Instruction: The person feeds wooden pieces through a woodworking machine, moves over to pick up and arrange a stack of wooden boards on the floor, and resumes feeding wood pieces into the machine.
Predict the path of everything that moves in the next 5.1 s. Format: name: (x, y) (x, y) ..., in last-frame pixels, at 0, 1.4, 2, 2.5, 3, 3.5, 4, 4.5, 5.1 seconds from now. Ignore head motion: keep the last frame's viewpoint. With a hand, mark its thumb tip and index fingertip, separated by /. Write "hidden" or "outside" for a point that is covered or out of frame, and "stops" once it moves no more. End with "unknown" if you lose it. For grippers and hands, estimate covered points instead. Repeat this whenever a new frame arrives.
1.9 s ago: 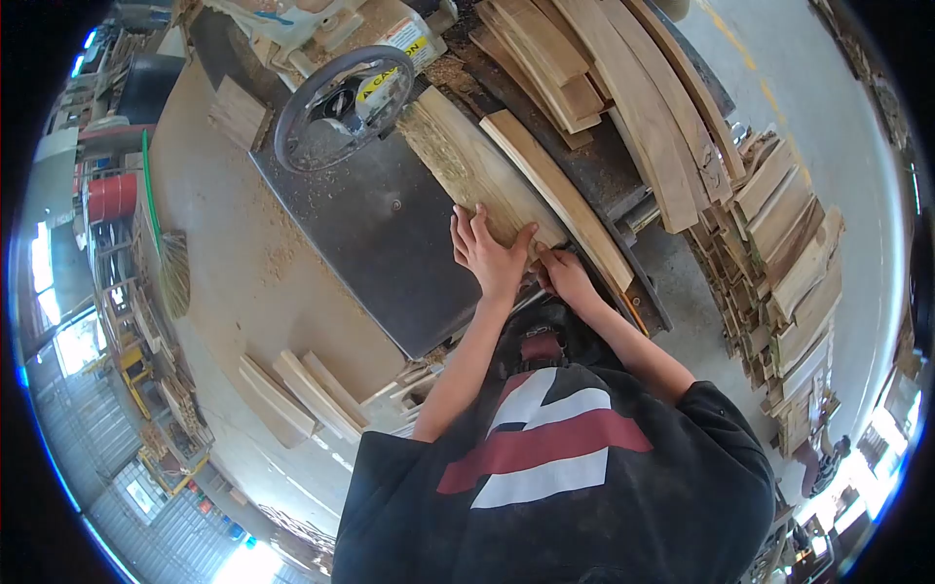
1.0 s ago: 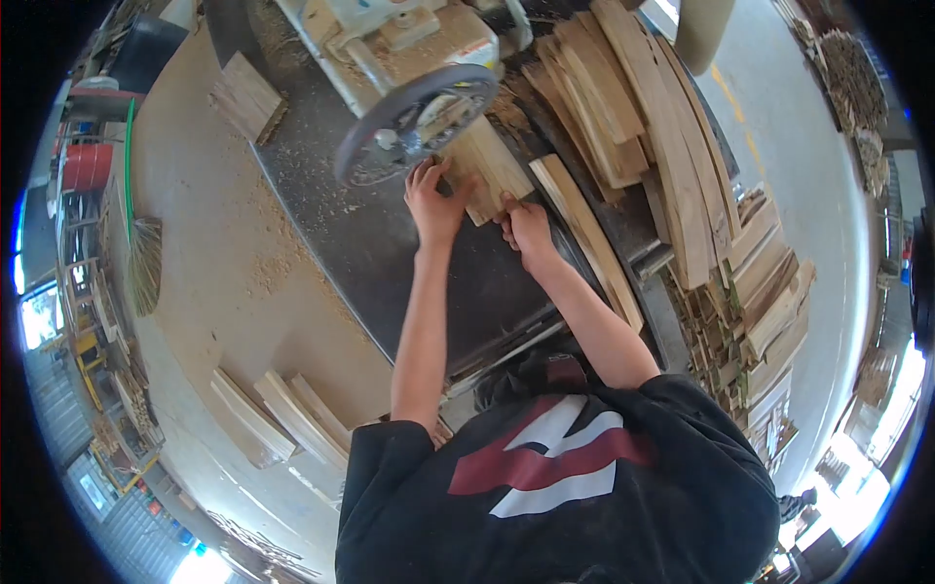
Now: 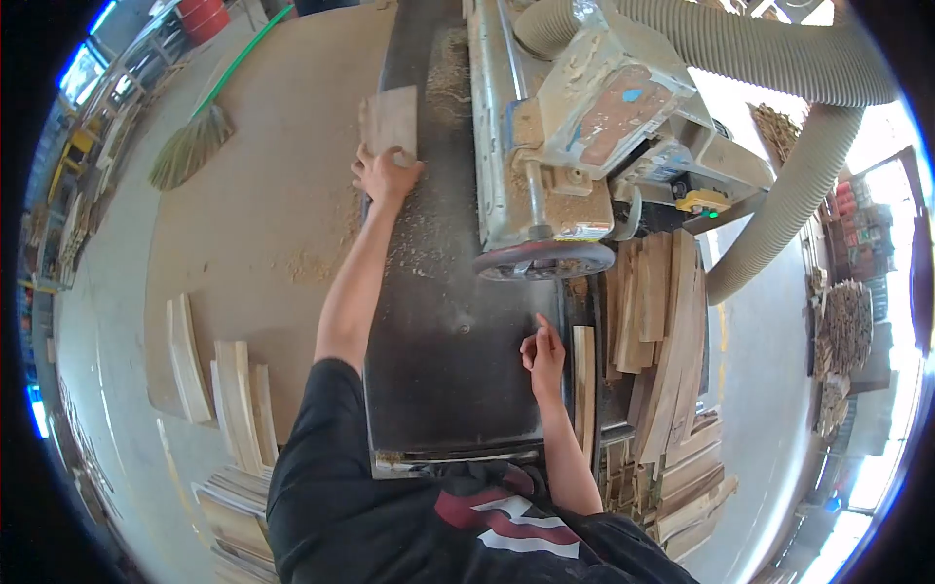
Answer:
long wooden plank with pale edge: hidden hidden hidden hidden outside outside (403, 61) (451, 225) (539, 429)
brown rough-ended wooden board: (390, 127) (530, 379) (538, 314) (537, 281) hidden hidden hidden hidden hidden
left hand: (415, 167)/(399, 148) (508, 456)/(511, 408) (516, 373)/(522, 319) (517, 321)/(513, 298) (495, 268)/(489, 267) (412, 184)/(378, 147) (422, 98)/(398, 81) (456, 294)/(441, 259) (491, 456)/(496, 441)
right hand: (544, 328)/(537, 314) (528, 432)/(514, 455) (552, 360)/(536, 374) (553, 300)/(537, 314) (519, 328)/(517, 321) (514, 337)/(516, 333) (508, 344)/(515, 341) (509, 333)/(513, 331) (526, 439)/(512, 462)

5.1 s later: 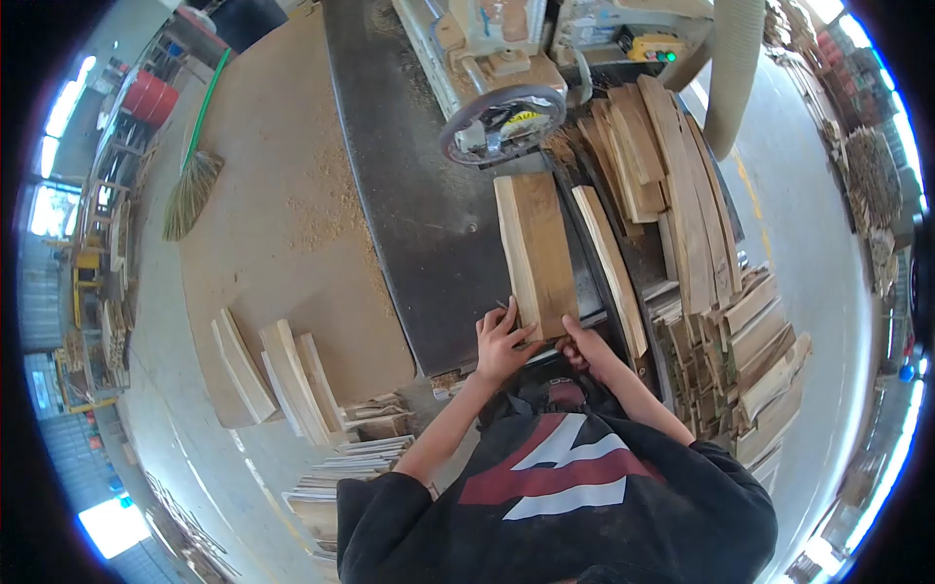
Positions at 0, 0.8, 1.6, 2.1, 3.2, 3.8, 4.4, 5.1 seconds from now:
long wooden plank with pale edge: (536, 255) (543, 141) hidden hidden hidden hidden hidden hidden
narrow light wooden plank: (294, 378) (294, 378) (294, 378) (352, 347) (550, 214) (533, 165) hidden hidden
wooden slab with pale wavy edge: (317, 380) (317, 380) (317, 380) (317, 380) (317, 380) (317, 380) (317, 380) (381, 331)
left hand: (536, 345)/(534, 325) (522, 224)/(520, 200) (321, 372)/(295, 373) (354, 391)/(368, 361) (561, 247)/(541, 228) (504, 167)/(494, 159) (337, 364)/(295, 367) (400, 375)/(346, 342)
right hand: (566, 318)/(561, 348) (545, 199)/(536, 221) (498, 218)/(502, 195) (477, 338)/(471, 329) (579, 277)/(569, 298) (538, 185)/(531, 204) (502, 194)/(499, 193) (518, 253)/(519, 250)

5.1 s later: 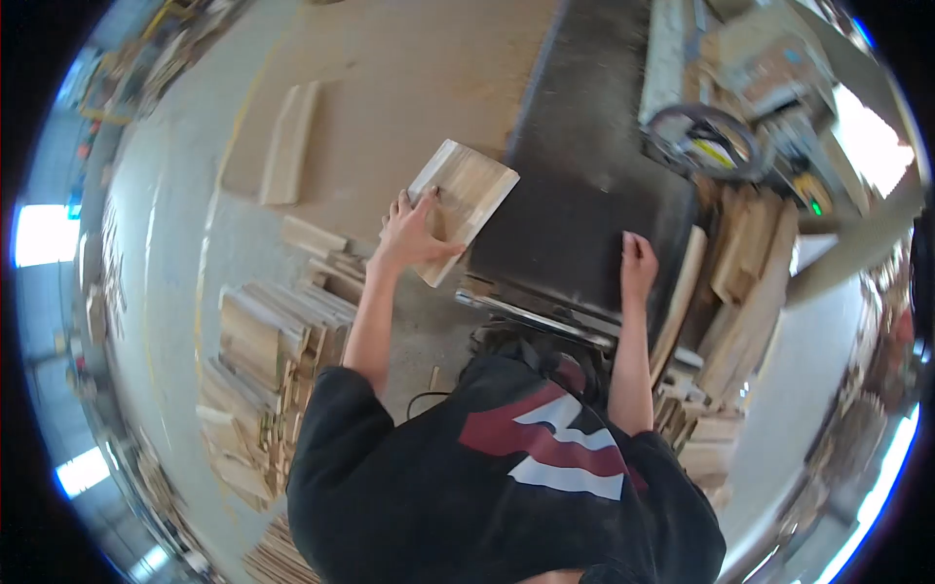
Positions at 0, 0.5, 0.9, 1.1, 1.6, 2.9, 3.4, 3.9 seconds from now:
wooden slab with pale wavy edge: (459, 204) (610, 244) (655, 226) (660, 201) (657, 159) hidden outside outside
tapered wooden board with pale edges: (289, 143) (289, 143) (289, 143) (289, 143) (289, 143) (289, 143) (360, 161) (606, 239)
left hand: (459, 252)/(430, 187) (572, 300)/(585, 246) (617, 280)/(629, 247) (623, 248)/(623, 210) (640, 186)/(633, 146) (310, 134)/(281, 132) (395, 217)/(360, 190) (569, 323)/(586, 289)
right hand: (629, 236)/(627, 235) (609, 303)/(604, 335) (657, 285)/(632, 294) (662, 267)/(634, 276) (614, 263)/(615, 283) (606, 261)/(605, 277) (612, 263)/(612, 278) (618, 303)/(605, 325)

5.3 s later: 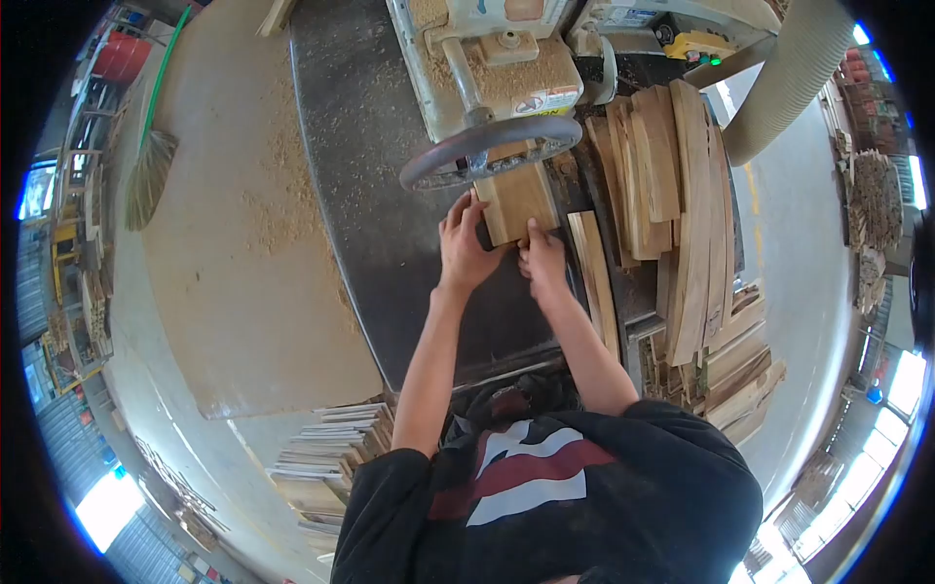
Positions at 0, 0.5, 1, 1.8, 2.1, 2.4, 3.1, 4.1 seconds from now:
wooden slab with pale wavy edge: (276, 15) (276, 15) (276, 15) (247, 53) (267, 150) (274, 160) (284, 273) (401, 343)
left hand: (506, 239)/(488, 200) (469, 189)/(445, 181) (341, 116)/(327, 86) (288, 78)/(283, 75) (316, 228)/(313, 230) (303, 211)/(287, 190) (318, 334)/(307, 330) (451, 399)/(420, 374)
right hand: (531, 225)/(519, 252) (507, 188)/(501, 185) (503, 217)/(507, 203) (494, 224)/(491, 216) (491, 219)/(490, 210) (508, 280)/(507, 271) (520, 314)/(519, 308) (521, 330)/(520, 326)

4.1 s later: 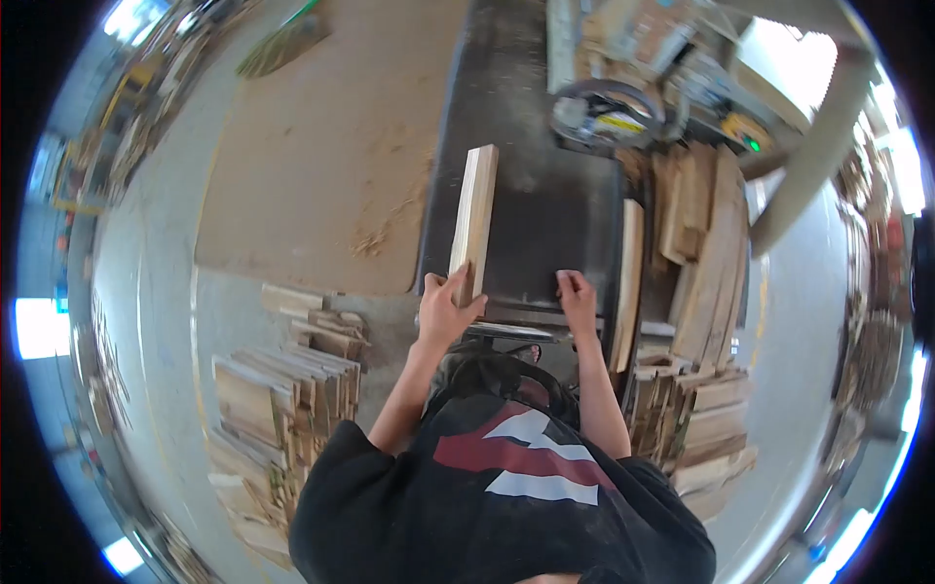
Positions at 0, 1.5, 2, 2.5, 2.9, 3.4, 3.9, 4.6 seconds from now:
wooden slab with pale wavy edge: (473, 223) (601, 173) (601, 162) hidden hidden hidden hidden outside
large brown fiberboard sheet: (329, 139) (329, 139) (329, 139) (329, 139) (329, 139) (350, 115) (325, 134) (350, 118)
left hand: (484, 302)/(467, 268) (603, 212)/(597, 174) (606, 185)/(591, 172) (587, 200)/(581, 187) (429, 254)/(417, 227) (313, 274)/(320, 290) (300, 231)/(275, 245) (301, 253)/(280, 278)
right hand: (564, 273)/(561, 275) (626, 300)/(643, 294) (615, 303)/(642, 292) stops

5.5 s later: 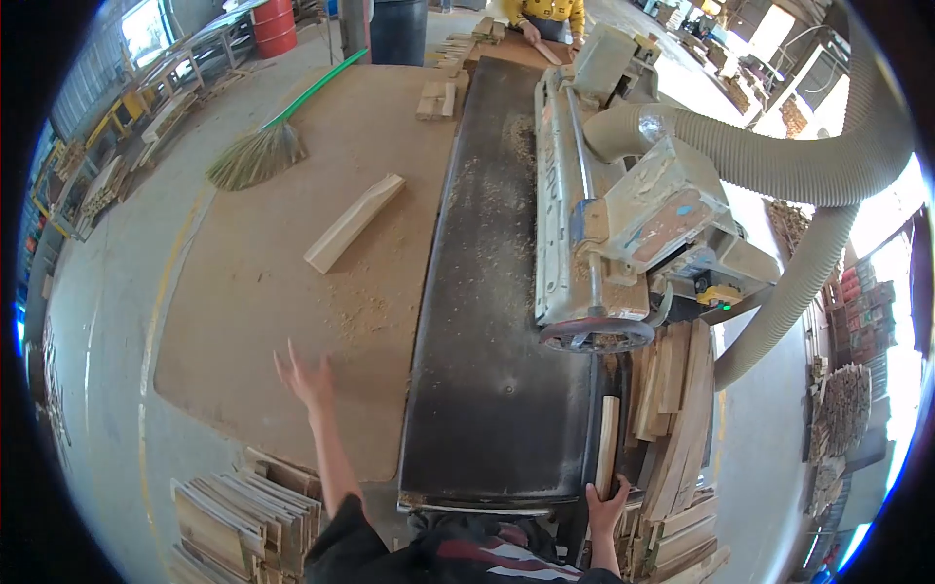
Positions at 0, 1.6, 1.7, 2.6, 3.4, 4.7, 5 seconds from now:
wooden slab with pale wavy edge: (354, 222) hidden (445, 78) (398, 294) stops
tapered wooden board with pale edges: (437, 99) (437, 99) (437, 99) (437, 99) (437, 99) (366, 155) (323, 237)

